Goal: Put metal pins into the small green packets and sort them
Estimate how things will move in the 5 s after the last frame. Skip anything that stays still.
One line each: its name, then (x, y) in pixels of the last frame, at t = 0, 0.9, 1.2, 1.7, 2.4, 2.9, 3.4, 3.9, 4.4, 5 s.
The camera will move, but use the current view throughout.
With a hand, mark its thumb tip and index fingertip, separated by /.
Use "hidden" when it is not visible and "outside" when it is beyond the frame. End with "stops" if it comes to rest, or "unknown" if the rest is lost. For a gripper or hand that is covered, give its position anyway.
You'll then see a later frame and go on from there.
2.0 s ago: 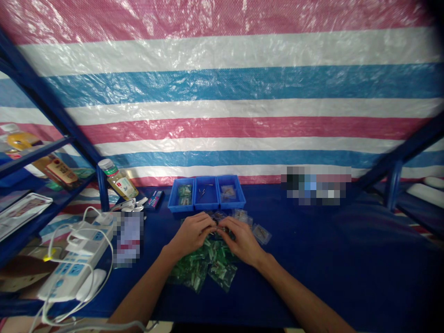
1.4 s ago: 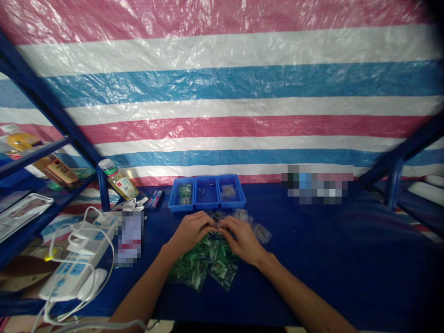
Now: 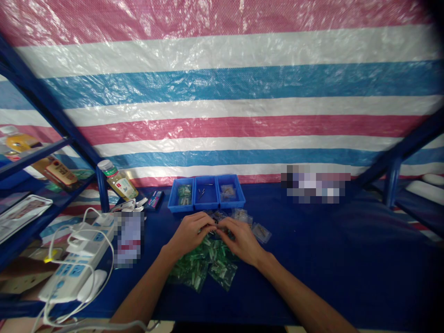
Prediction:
right hand: (219, 231)/(216, 232) (219, 233)/(217, 233) (222, 231)/(219, 231) (222, 232)/(219, 233) (222, 232)/(218, 232) (222, 232)/(219, 233) (222, 232)/(219, 234) (222, 232)/(221, 236) stops

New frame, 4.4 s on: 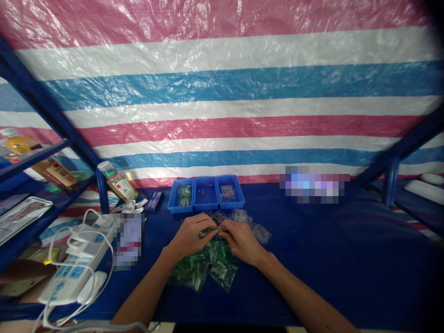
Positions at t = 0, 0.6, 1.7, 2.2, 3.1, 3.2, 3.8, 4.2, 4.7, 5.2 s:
left hand: (216, 232)/(217, 233) (216, 233)/(217, 233) (214, 232)/(216, 232) (216, 230)/(215, 230) (206, 219)/(209, 218) (207, 222)/(209, 221) (209, 225)/(207, 224) (209, 225)/(205, 227) (205, 224)/(203, 227) (204, 219)/(202, 222)
right hand: (222, 233)/(222, 237) (220, 233)/(223, 239) (220, 232)/(217, 232) (224, 224)/(225, 219) (228, 217)/(224, 211) (226, 219)/(223, 217) (222, 228)/(218, 229) stops

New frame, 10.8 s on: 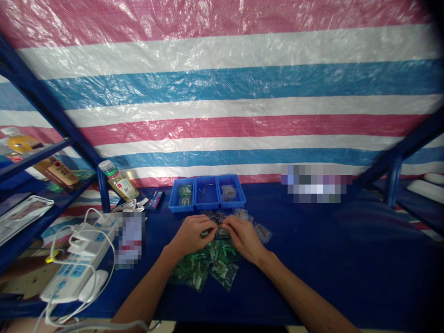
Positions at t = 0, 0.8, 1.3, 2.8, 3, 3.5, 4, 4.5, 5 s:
small metal pin: (219, 226) (218, 225) (218, 225) (203, 203) hidden hidden hidden hidden hidden
small green packet: (223, 251) (223, 251) (223, 251) (223, 251) (223, 251) (224, 251) (225, 248) (219, 232) (218, 231)
left hand: (215, 229)/(217, 232) (215, 228)/(217, 229) (216, 229)/(217, 229) (200, 206)/(199, 207) (198, 195)/(196, 185) (204, 218)/(208, 213) (207, 221)/(212, 216) (219, 234)/(220, 231) (215, 231)/(215, 234)
right hand: (224, 226)/(222, 230) (224, 227)/(221, 226) (224, 225)/(222, 229) (223, 226)/(221, 229) (221, 230)/(220, 233) (220, 268)/(226, 246) (227, 248)/(231, 253) (223, 235)/(223, 234) (222, 232)/(222, 236)

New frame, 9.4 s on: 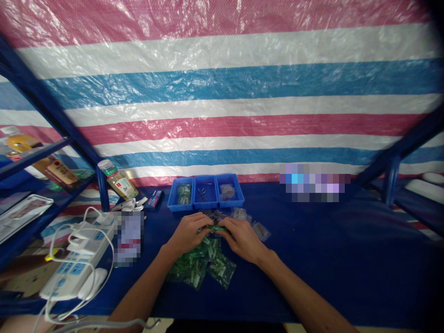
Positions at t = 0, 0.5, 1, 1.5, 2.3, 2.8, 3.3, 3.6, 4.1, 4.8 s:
left hand: (210, 229)/(213, 228) (210, 228)/(213, 229) (210, 229)/(213, 229) (209, 229)/(213, 228) (213, 230)/(216, 228) (211, 225)/(212, 223) (206, 222)/(215, 215) (210, 224)/(212, 223) (209, 222)/(210, 214) (211, 225)/(209, 226)
right hand: (219, 232)/(218, 232) (219, 233)/(217, 232) (218, 233)/(217, 233) (219, 232)/(217, 232) (220, 231)/(219, 234) (227, 223)/(224, 223) (227, 223)/(220, 219) (224, 225)/(221, 225) (226, 225)/(220, 221) (223, 224)/(222, 216)

